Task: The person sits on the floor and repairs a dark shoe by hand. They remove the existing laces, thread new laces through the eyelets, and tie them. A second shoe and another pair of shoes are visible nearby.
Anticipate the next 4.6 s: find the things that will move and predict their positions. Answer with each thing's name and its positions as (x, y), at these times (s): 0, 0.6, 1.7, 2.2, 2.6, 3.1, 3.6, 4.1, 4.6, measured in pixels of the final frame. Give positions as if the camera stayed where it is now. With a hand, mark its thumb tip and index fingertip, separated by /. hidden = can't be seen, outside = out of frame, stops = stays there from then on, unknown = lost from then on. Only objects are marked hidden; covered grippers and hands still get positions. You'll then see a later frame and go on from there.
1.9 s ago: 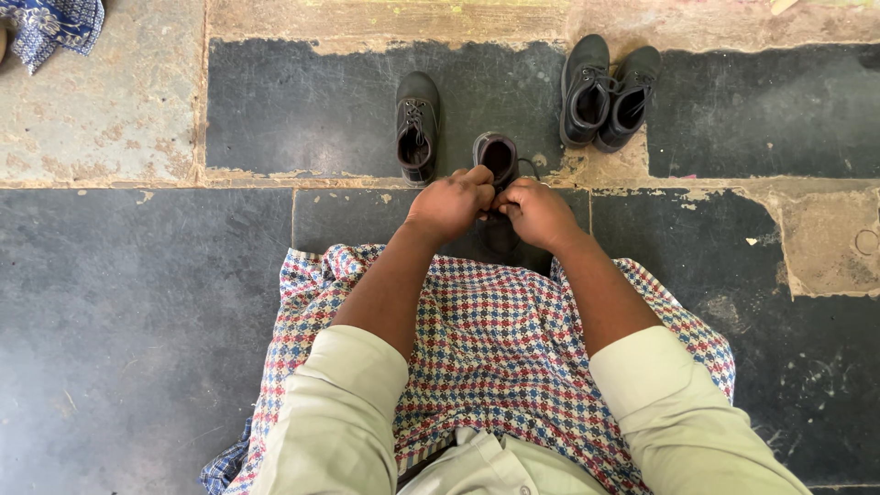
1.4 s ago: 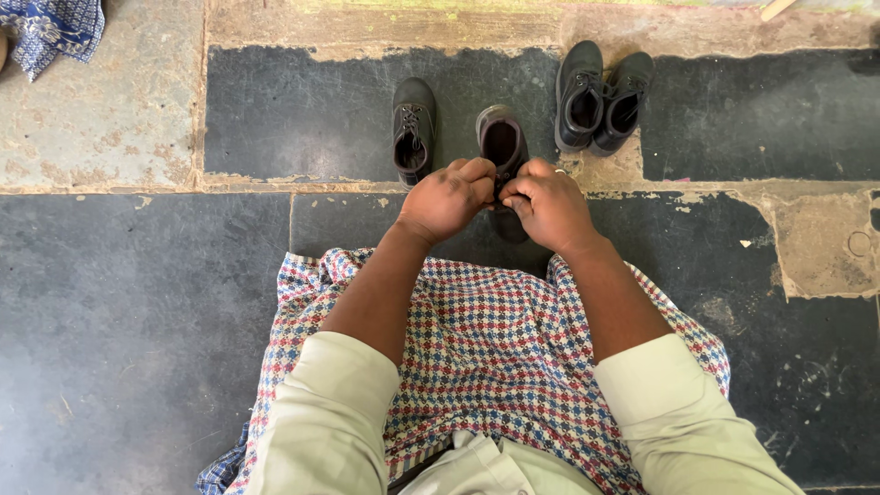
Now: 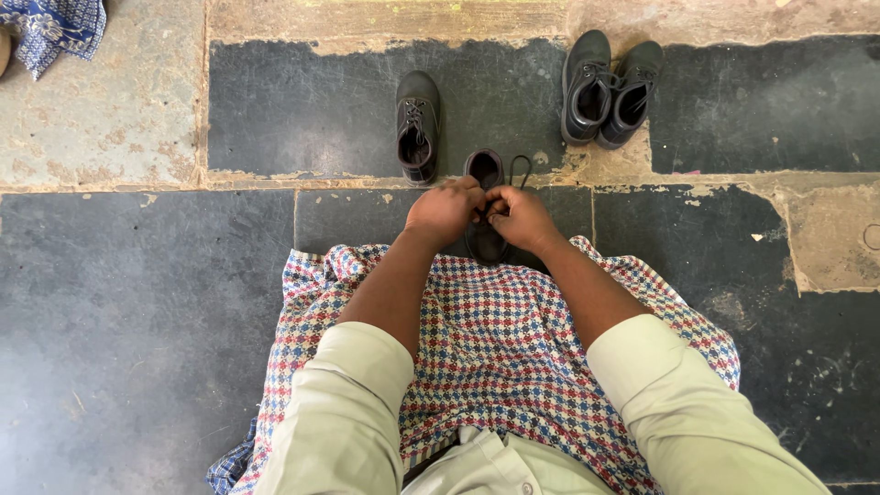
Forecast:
left hand: (471, 209)/(477, 203) (478, 232)/(467, 223) (467, 191)/(449, 192) (462, 194)/(449, 195) (467, 193)/(452, 193) (465, 191)/(451, 191) (462, 194)/(452, 194) (468, 190)/(451, 192) (460, 157)/(447, 168)
right hand: (493, 221)/(488, 202) (490, 223)/(483, 194) (507, 232)/(515, 219) (508, 254)/(515, 231) (518, 233)/(522, 220) (504, 240)/(508, 233) (491, 243)/(501, 240) (515, 193)/(515, 190) (570, 174)/(563, 163)

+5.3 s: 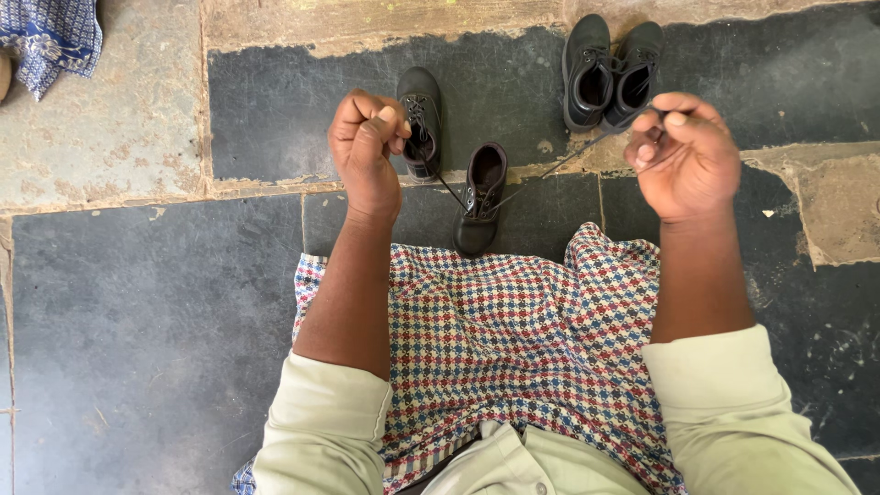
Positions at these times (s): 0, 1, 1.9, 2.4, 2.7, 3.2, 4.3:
dark lace-up shoe: (481, 199) (481, 199) (481, 199) (481, 199) (481, 199) (481, 199) (503, 208)
black shoelace: (491, 203) (513, 202) (508, 213) (501, 208) (501, 204) (494, 205) (497, 213)
left hand: (384, 111)/(380, 129) (463, 133)/(460, 152) (449, 219)/(459, 211) (509, 201)/(501, 211) (511, 190)/(504, 204) (492, 185)/(485, 192) (495, 219)/(486, 217)
right hand: (677, 121)/(669, 109) (737, 96)/(736, 99) (578, 162)/(580, 154) (514, 207)/(519, 199) (512, 200)/(516, 193) (519, 225)/(506, 194) (508, 221)/(505, 209)

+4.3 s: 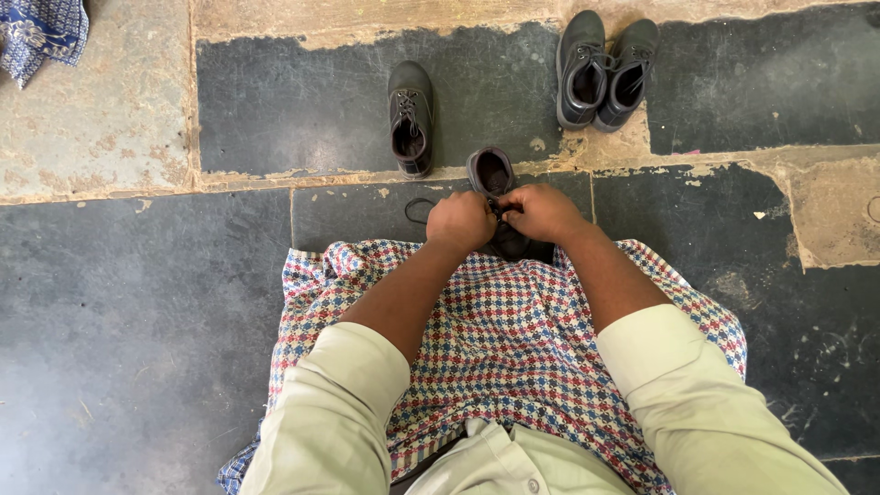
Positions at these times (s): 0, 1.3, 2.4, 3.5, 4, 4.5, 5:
black shoelace: (494, 210) (495, 213) (498, 208) (558, 173) (535, 172) (508, 192) (493, 204)
left hand: (491, 215)/(482, 214) (499, 215)/(485, 225) (489, 212)/(493, 180) (473, 206)/(489, 188) (518, 178)/(515, 140) (519, 166)/(520, 167) (489, 173)/(490, 172)
right hand: (505, 219)/(501, 206) (507, 213)/(502, 207) (507, 201)/(504, 197) (724, 101)/(725, 98) (561, 146)/(557, 147) (530, 160)/(527, 155) (522, 203)/(512, 182)

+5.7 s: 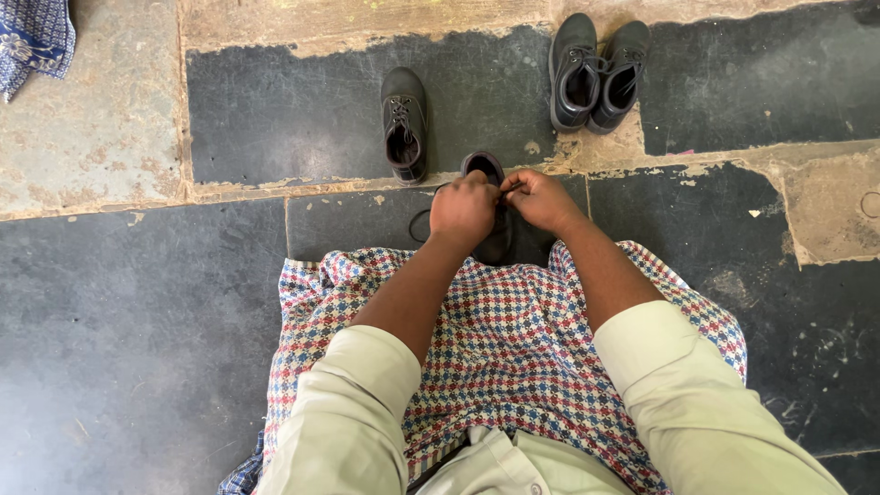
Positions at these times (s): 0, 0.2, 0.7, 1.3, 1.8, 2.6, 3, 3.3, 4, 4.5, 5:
black shoelace: (495, 198) (496, 199) (496, 201) (496, 202) (499, 206) (548, 177) (567, 170) (586, 165) (490, 183) stops
left hand: (493, 198)/(495, 198) (492, 201)/(493, 198) (492, 203)/(491, 198) (491, 208)/(493, 188) (494, 215)/(499, 187) (493, 238)/(471, 177) (488, 236)/(469, 180) (489, 236)/(470, 173) (421, 197)/(420, 185) (423, 202)/(420, 194) (484, 194)/(477, 190)
right hand: (510, 196)/(505, 189) (509, 197)/(504, 189) (504, 200)/(501, 191) (506, 207)/(505, 196) (505, 206)/(507, 203) (655, 117)/(650, 124) (721, 96)/(727, 98) (768, 86)/(768, 92) (557, 143)/(563, 123) (515, 197)/(516, 186) (485, 197)/(482, 191)

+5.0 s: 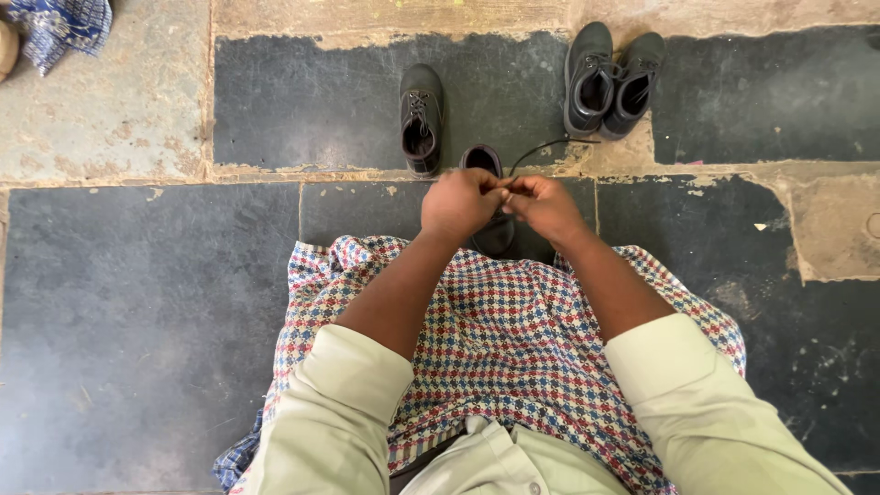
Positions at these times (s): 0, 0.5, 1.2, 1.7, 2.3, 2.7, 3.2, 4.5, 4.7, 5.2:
black shoelace: (506, 184) (528, 174) (512, 186) (506, 193) (509, 194) (510, 195) (509, 196) (504, 180) (508, 180) (497, 196)
left hand: (504, 191)/(496, 187) (526, 192)/(523, 180) (497, 213)/(499, 197) (494, 211)/(496, 201) (499, 209)/(499, 200) (499, 206)/(499, 195) (501, 206)/(502, 199) (501, 165)/(495, 163) (506, 159)/(500, 151) (470, 202)/(484, 186)
right hand: (503, 194)/(500, 189) (543, 172)/(535, 169) (518, 199)/(522, 194) (509, 201)/(511, 196) (510, 192)/(508, 200) (512, 192)/(510, 199) (512, 194)/(509, 202) (508, 173)/(505, 159) (523, 165)/(520, 158) (500, 186)/(503, 181)

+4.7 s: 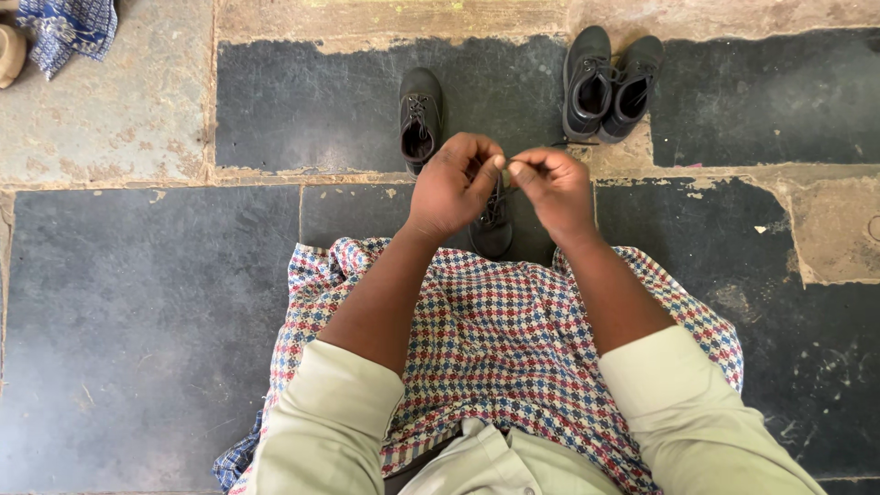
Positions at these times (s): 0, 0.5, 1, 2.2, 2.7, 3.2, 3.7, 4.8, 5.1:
black shoelace: (500, 183) (491, 199) (485, 201) (487, 203) (499, 190) (499, 200) (492, 205) (493, 195) (495, 192)
left hand: (498, 162)/(492, 155) (465, 204)/(479, 188) (470, 203)/(477, 193) (479, 207)/(473, 203) (464, 150)/(464, 153) (466, 141)/(461, 144) (481, 209)/(477, 204) (464, 177)/(468, 187) (451, 183)/(449, 184)
right hand: (516, 168)/(513, 162) (495, 189)/(497, 184) (490, 208)/(488, 201) (487, 209)/(489, 201) (540, 160)/(543, 144) (509, 204)/(514, 200) (486, 234)/(516, 180) (519, 188)/(526, 193) (535, 190)/(543, 196)

